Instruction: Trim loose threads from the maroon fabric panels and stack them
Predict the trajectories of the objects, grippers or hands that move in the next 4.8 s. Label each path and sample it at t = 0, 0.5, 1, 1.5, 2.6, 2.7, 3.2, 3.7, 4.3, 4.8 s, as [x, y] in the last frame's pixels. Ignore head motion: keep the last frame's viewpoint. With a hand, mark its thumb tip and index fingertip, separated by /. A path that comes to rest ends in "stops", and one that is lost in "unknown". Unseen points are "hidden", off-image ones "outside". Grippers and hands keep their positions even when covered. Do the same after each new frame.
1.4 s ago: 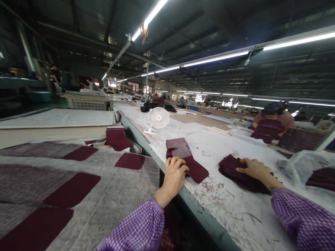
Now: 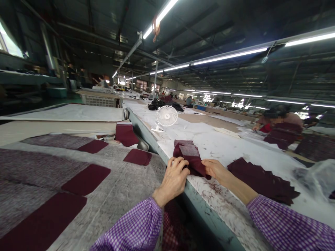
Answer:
maroon fabric panel: [195, 164] [199, 163] [243, 172] [230, 203] stops
left hand: [187, 173]/[191, 174] [191, 170]/[190, 170] [195, 163]/[195, 162] [205, 170]/[208, 171] [221, 180]/[224, 178] [220, 181]/[224, 181] [219, 181]/[225, 183] [220, 182]/[224, 184] [220, 186]/[223, 190] [214, 182]/[215, 186]
right hand: [199, 162]/[200, 166] [208, 156]/[209, 157] [235, 162]/[240, 169] [229, 184]/[225, 177] [227, 190]/[220, 173] [231, 190]/[223, 177] [232, 182]/[229, 184] [230, 182]/[229, 187] [237, 184]/[227, 181] [231, 185]/[224, 185]

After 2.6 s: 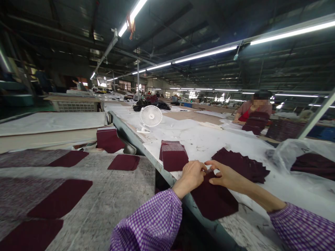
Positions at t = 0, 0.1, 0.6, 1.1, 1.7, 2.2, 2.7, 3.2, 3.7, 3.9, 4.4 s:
maroon fabric panel: [214, 196] [213, 197] [213, 197] [214, 197] [214, 196] [212, 195] [211, 196] [208, 197] [207, 197] [209, 195] [237, 165]
left hand: [204, 173]/[208, 170] [204, 174]/[208, 173] [203, 174]/[209, 174] [204, 175]/[208, 176] [204, 178]/[207, 181] [198, 175]/[200, 179] [196, 176]/[196, 180] [185, 175]/[188, 177] [179, 171]/[185, 170] [181, 172]/[185, 169] [180, 169]/[182, 170]
right hand: [210, 181]/[204, 166] [214, 180]/[207, 169] [214, 172]/[212, 175] [213, 173]/[213, 178] [219, 173]/[210, 172] [214, 176]/[208, 177] [212, 178]/[198, 178] [210, 178]/[193, 177] [207, 177]/[186, 176] [203, 180]/[191, 166] [234, 157]/[235, 152]

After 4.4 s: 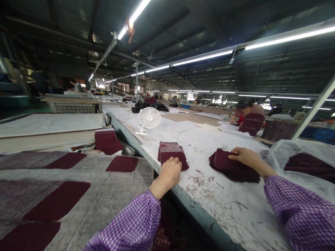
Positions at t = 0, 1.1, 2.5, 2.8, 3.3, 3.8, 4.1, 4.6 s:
maroon fabric panel: [174, 155] [174, 155] [177, 157] [180, 155] [173, 156] [202, 143] [201, 197] [198, 198]
left hand: [178, 170]/[180, 171] [177, 164]/[180, 164] [175, 162]/[176, 162] [174, 164]/[174, 158] [177, 164]/[177, 164] [176, 145]/[186, 154] [193, 178]/[191, 162] [191, 178]/[196, 164]
right hand: [231, 158]/[232, 153] [181, 157]/[185, 163] [187, 153]/[185, 154] [188, 153]/[186, 151] [178, 147]/[179, 150] [202, 147]/[198, 147] [212, 193]/[199, 180] [211, 176]/[204, 167]

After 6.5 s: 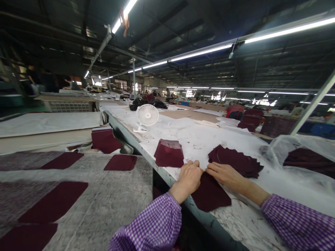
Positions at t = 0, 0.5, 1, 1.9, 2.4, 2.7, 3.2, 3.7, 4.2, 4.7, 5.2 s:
maroon fabric panel: [236, 160] [236, 160] [236, 160] [236, 160] [236, 160] [236, 160] [236, 161] [253, 143] [200, 170] [203, 181] [211, 180]
maroon fabric panel: [209, 191] [207, 192] [195, 194] [196, 194] [215, 194] [228, 193] [229, 203] stops
left hand: [199, 173]/[202, 175] [197, 173]/[199, 174] [189, 173]/[189, 176] [180, 166]/[182, 171] [187, 167]/[186, 173] [187, 174]/[186, 174] [190, 174]/[191, 171] [202, 177]/[202, 172] [188, 160]/[182, 147] [181, 161]/[187, 152] [183, 168]/[179, 153]
right hand: [211, 173]/[208, 174] [209, 174]/[201, 173] [207, 176]/[193, 175] [203, 175]/[185, 172] [200, 179]/[195, 172] [204, 163]/[202, 164] [223, 161]/[224, 161] [252, 134]/[247, 143] [200, 175]/[200, 176] [209, 156]/[206, 157] [216, 162]/[211, 164]

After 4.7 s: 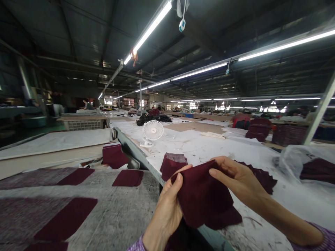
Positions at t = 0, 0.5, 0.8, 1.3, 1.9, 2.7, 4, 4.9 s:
maroon fabric panel: [203, 193] [208, 191] [201, 193] [201, 192] [216, 221] [213, 227] [210, 234] [211, 233]
left hand: [183, 174]/[189, 166] [185, 182]/[181, 167] [189, 191]/[200, 189] [184, 191]/[197, 188] [189, 186]/[190, 185] [190, 192]/[196, 189] [185, 190]/[190, 199] [188, 196]/[194, 203]
right hand: [209, 170]/[207, 170] [214, 175]/[210, 177] [213, 200]/[201, 203] [212, 201]/[199, 205] [204, 184]/[205, 193] [203, 188]/[200, 193] [201, 192]/[207, 206] [200, 193]/[201, 206]

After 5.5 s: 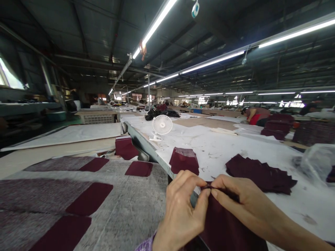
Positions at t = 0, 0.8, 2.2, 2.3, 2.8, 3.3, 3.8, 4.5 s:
maroon fabric panel: [226, 223] [226, 225] [225, 220] [224, 220] [223, 222] [223, 222] [226, 218] [224, 212]
left hand: [203, 188]/[208, 189] [200, 190]/[208, 191] [197, 188]/[203, 191] [197, 188]/[204, 193] [200, 188]/[205, 196] [200, 188]/[203, 202] [192, 179]/[197, 184] [208, 191]/[215, 200]
right hand: [213, 188]/[217, 201] [214, 188]/[214, 198] [215, 184]/[213, 194] [213, 184]/[212, 193] [213, 188]/[210, 195] [212, 189]/[212, 199] [218, 181]/[219, 191] [216, 194]/[214, 198]

